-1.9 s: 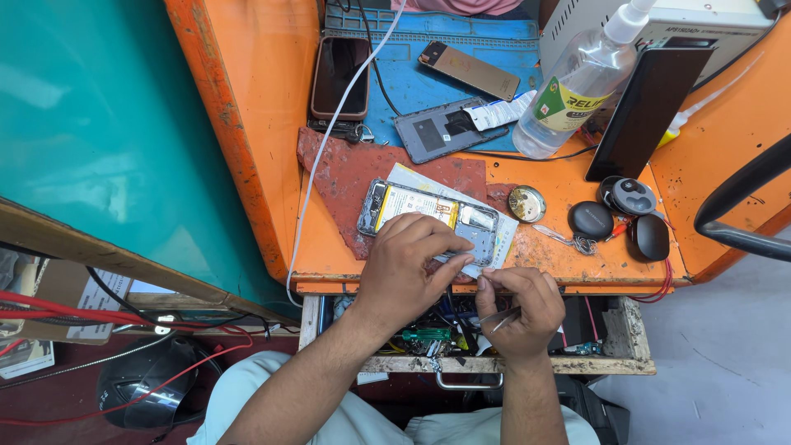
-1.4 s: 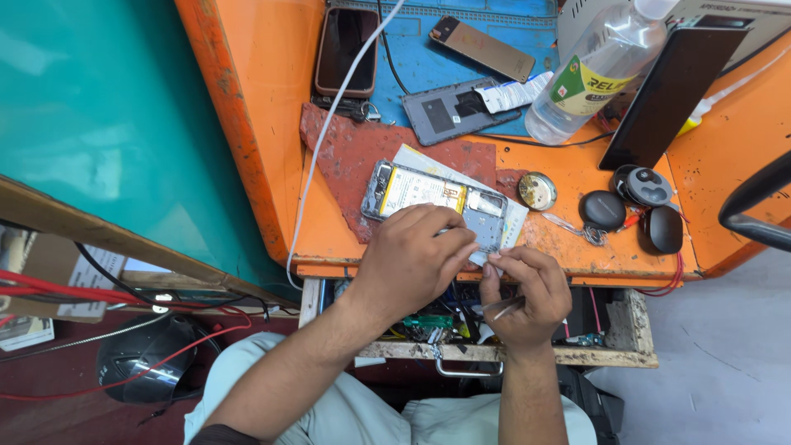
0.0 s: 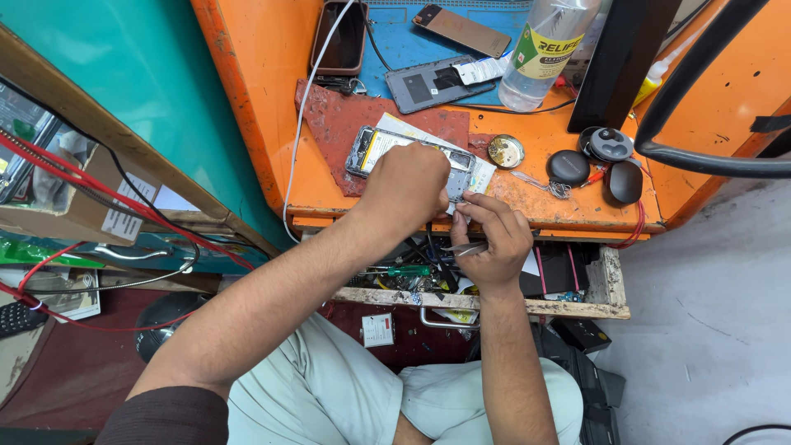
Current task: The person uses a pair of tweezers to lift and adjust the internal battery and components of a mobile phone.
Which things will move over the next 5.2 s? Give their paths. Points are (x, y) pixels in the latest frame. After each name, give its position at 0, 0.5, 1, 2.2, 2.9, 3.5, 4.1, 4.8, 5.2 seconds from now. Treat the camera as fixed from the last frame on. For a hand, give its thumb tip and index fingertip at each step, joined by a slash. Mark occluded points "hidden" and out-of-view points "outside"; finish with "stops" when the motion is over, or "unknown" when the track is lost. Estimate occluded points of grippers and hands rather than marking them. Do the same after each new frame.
metal tweezers: (471, 248) (473, 248) (472, 250) (475, 253) (473, 258) (477, 255) (476, 256) (489, 157) (476, 186)
left hand: (433, 189)/(428, 185) (439, 196)/(430, 195) (452, 206)/(450, 201) (447, 208)/(443, 197) (448, 208)/(444, 200) (435, 201)/(429, 192) (422, 207)/(416, 193) (374, 231)/(376, 222) (403, 233)/(405, 227)
right hand: (459, 211)/(462, 208) (458, 211)/(462, 209) (455, 212)/(465, 209) (459, 216)/(465, 211) (463, 218)/(468, 215) (460, 218)/(463, 214) (457, 218)/(461, 215) (452, 146)/(473, 126) (432, 199)/(446, 175)

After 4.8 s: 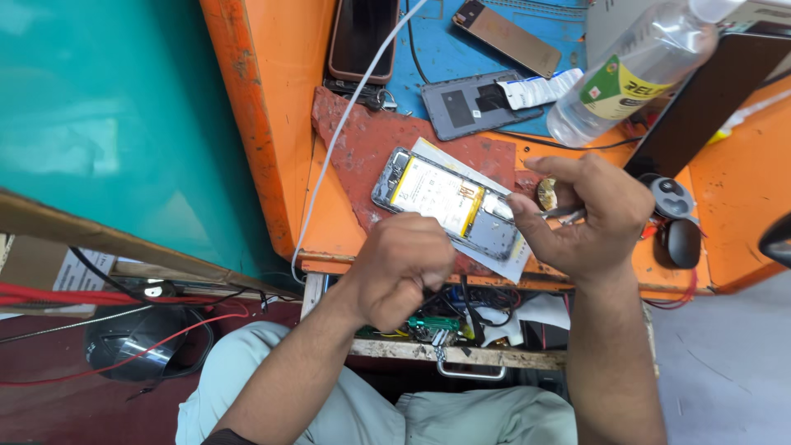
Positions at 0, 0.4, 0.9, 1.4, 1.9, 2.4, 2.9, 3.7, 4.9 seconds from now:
metal tweezers: (559, 214) (531, 238) (501, 237) (496, 241) (504, 236) (507, 237) (503, 236) (519, 225) (513, 229)
left hand: (415, 295)/(413, 278) (443, 291)/(447, 286) (452, 290)/(459, 285) (455, 277)/(438, 275) (445, 244)/(441, 222) (447, 243)/(442, 220) (447, 242)/(443, 222) (452, 244)/(445, 227) (455, 245)/(445, 226)
right hand: (511, 192)/(540, 170) (475, 245)/(494, 218) (488, 249)/(487, 232) (494, 252)/(486, 238) (490, 251)/(501, 238) (491, 253)/(505, 240) (474, 252)/(499, 240) (492, 256)/(505, 241) (494, 259)/(507, 244)

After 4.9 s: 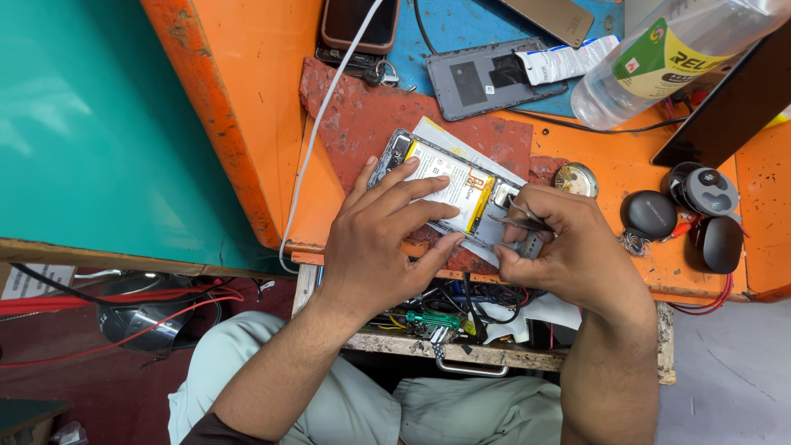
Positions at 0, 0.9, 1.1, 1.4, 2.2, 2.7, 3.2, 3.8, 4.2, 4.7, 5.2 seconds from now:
metal tweezers: (524, 222) (531, 223) (531, 224) (522, 227) (538, 229) (587, 202) (681, 264) (490, 202) (485, 205) stops
opened phone with exposed battery: (460, 195) (459, 192) (459, 191) (458, 190) (457, 190) (450, 193) (442, 188) (452, 178) (446, 177) (448, 182) (448, 185)
left hand: (457, 241)/(447, 219) (455, 239)/(447, 218) (457, 239)/(448, 217) (457, 240)/(448, 218) (466, 250)/(463, 228) (484, 248)/(468, 241) (391, 217)/(378, 191) (435, 221)/(426, 212) (425, 219)/(406, 200) (403, 323)/(405, 302) (416, 220)/(410, 210)
right hand: (501, 255)/(516, 240) (500, 256)/(524, 240) (502, 254)/(523, 239) (506, 261)/(519, 246) (532, 257)/(522, 239) (582, 234)/(544, 212) (720, 266)/(652, 258) (456, 231)/(482, 193) (454, 224)/(468, 194) (460, 223)/(469, 192) (460, 223)/(467, 196)

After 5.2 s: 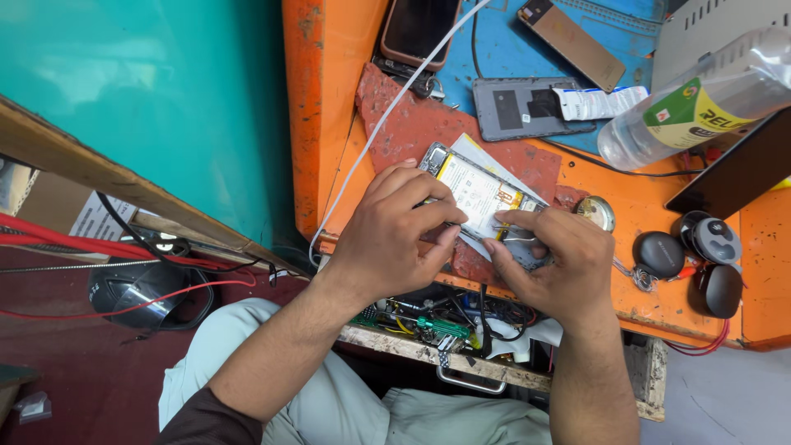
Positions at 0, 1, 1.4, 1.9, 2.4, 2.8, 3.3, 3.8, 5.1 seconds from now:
metal tweezers: (519, 235) (524, 237) (521, 234) (524, 234) (517, 231) (525, 239) (515, 252) (492, 244) (482, 237)
left hand: (454, 232)/(452, 222) (445, 240)/(440, 228) (445, 229)/(436, 223) (440, 234)/(435, 225) (411, 222)/(395, 233) (439, 228)/(432, 201) (452, 244)/(424, 131) (454, 235)/(430, 141) (452, 230)/(429, 143)
right hand: (491, 243)/(503, 218) (495, 242)/(505, 220) (495, 241)/(506, 219) (493, 242)/(507, 219) (490, 237)/(504, 217) (523, 237)/(518, 219) (500, 248)/(502, 233) (489, 248)/(491, 233) (475, 236)/(476, 225)

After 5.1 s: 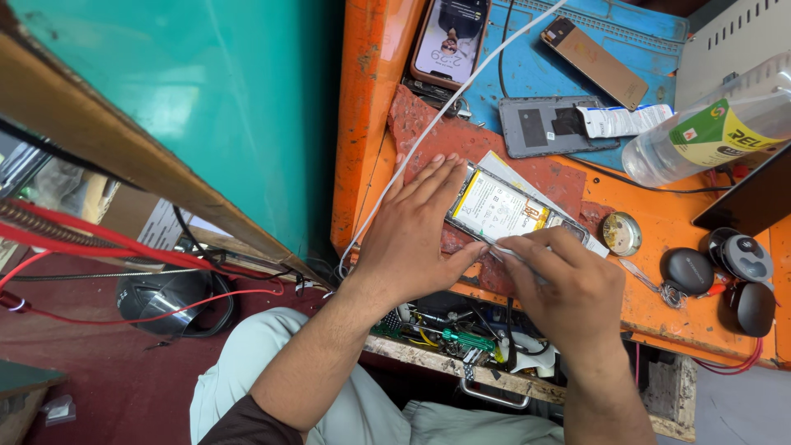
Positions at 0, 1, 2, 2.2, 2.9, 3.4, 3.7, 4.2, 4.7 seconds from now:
metal tweezers: (510, 255) (501, 261) (538, 261) (569, 254) (558, 251) (557, 250) (556, 250) (555, 250) (559, 255)
left hand: (479, 247)/(458, 164) (479, 246)/(458, 163) (480, 247)/(462, 165) (487, 257)/(494, 221) (499, 244)/(484, 235) (494, 246)/(476, 235) (489, 240)/(472, 231) (467, 213)/(469, 220) (492, 266)/(498, 248)
right hand: (503, 254)/(505, 243) (505, 260)/(506, 250) (518, 239)/(526, 242) (547, 235)/(563, 237) (533, 234)/(546, 234) (532, 233)/(547, 235) (531, 234)/(545, 235) stops

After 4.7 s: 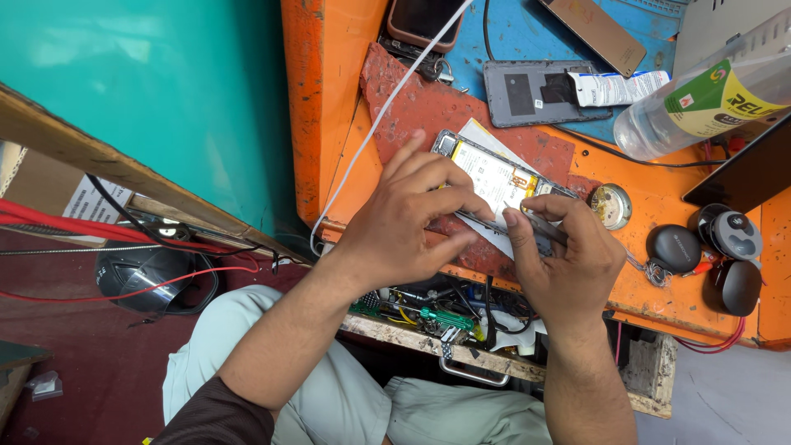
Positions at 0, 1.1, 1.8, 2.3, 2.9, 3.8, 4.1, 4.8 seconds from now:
metal tweezers: (545, 227) (563, 226) (551, 223) (552, 222) (552, 218) (551, 216) (522, 241) (474, 218)
left hand: (474, 239)/(480, 219) (470, 286)/(414, 263) (467, 215)/(463, 202) (462, 205)/(450, 194) (465, 221)/(458, 213) (418, 208)/(394, 211) (431, 191)/(413, 193) (428, 198)/(423, 133)
right hand: (512, 209)/(535, 208) (534, 204)/(553, 203) (519, 207)/(542, 199) (511, 208)/(539, 200) (514, 204)/(542, 195) (523, 202)/(545, 191) (504, 226)/(512, 219) (485, 231)/(481, 214)

